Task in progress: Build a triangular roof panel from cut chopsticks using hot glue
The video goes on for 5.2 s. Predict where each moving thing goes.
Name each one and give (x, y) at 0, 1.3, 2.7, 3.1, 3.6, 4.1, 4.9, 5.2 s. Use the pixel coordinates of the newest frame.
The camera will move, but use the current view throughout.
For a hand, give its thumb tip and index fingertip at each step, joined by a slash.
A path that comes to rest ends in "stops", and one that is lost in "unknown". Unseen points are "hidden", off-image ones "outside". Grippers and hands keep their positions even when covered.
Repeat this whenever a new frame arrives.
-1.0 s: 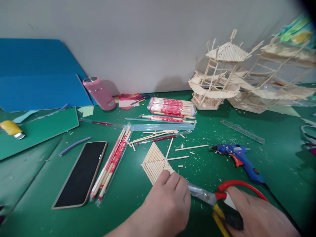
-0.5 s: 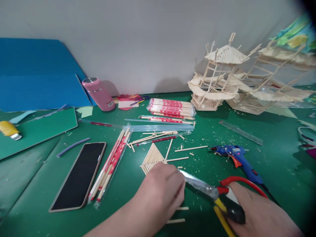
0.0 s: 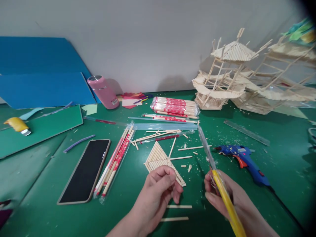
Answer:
red and yellow handled scissors: (218, 181) (219, 173) stops
short cut chopstick piece: hidden (181, 184) hidden (165, 191) (170, 185) (168, 185) stops
left hand: (177, 173)/(175, 179) (182, 183)/(181, 193) (161, 182)/(169, 181) (159, 198)/(161, 204) (161, 193)/(164, 190) stops
right hand: (204, 190)/(206, 186) (187, 186)/(182, 192) (208, 188)/(203, 178) (173, 197)/(167, 198) (184, 185)/(179, 183) (178, 188)/(173, 187) (175, 188)/(171, 191) (175, 188)/(170, 190)

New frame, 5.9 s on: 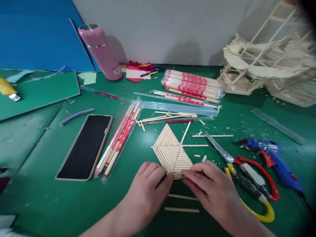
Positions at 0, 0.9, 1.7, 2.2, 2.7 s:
short cut chopstick piece: (178, 175) (192, 186) (199, 181) (197, 180) (198, 185)
left hand: (171, 181)/(175, 180) (186, 183)/(187, 199) (205, 188)/(198, 202) (202, 186)/(194, 199) (205, 191)/(194, 203)
right hand: (189, 180)/(181, 173) (202, 190)/(197, 186) (207, 183)/(205, 194) (203, 190)/(200, 198) (205, 185)/(206, 192)

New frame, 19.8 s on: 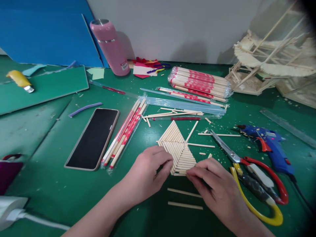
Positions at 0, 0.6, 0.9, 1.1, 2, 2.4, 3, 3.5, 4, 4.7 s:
short cut chopstick piece: (180, 171) (178, 172) (177, 172) (176, 171) (181, 171) (188, 170) (187, 170) (184, 170) (180, 170) (180, 170)
left hand: (172, 162)/(175, 168) (172, 162)/(175, 167) (172, 163)/(174, 168) (172, 163)/(175, 167) (172, 163)/(175, 168) (177, 177)/(186, 175) (173, 184)/(182, 174) (172, 179)/(182, 174) (175, 176)/(180, 175) (175, 178)/(180, 177)
right hand: (193, 176)/(187, 175) (190, 177)/(183, 178) (189, 175)/(184, 182) (189, 176)/(181, 178) (196, 180)/(187, 171) (201, 182)/(193, 174) (199, 179)/(191, 170) (196, 181)/(189, 174) (188, 178)/(181, 178) (188, 178)/(180, 178)

